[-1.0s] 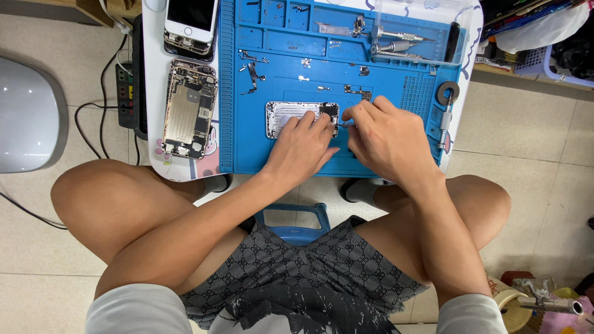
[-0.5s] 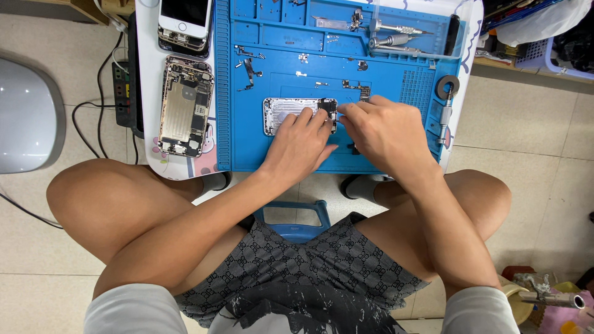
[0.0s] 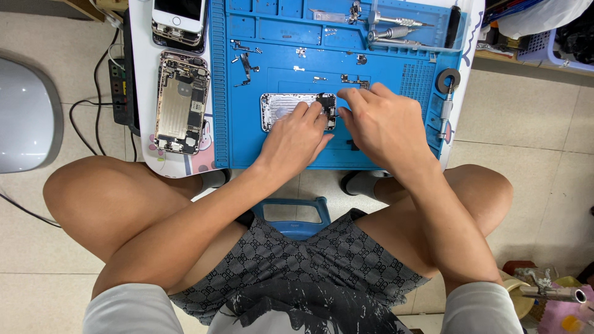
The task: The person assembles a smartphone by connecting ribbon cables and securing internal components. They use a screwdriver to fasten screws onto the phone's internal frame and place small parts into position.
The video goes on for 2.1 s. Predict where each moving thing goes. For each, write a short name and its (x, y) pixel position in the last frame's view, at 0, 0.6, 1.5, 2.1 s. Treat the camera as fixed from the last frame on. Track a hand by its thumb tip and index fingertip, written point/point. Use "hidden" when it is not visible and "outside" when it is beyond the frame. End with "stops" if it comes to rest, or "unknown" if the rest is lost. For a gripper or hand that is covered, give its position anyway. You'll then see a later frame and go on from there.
right hand: (344, 106)/(346, 99) (344, 113)/(347, 109) (347, 110)/(353, 117) (351, 108)/(354, 107)

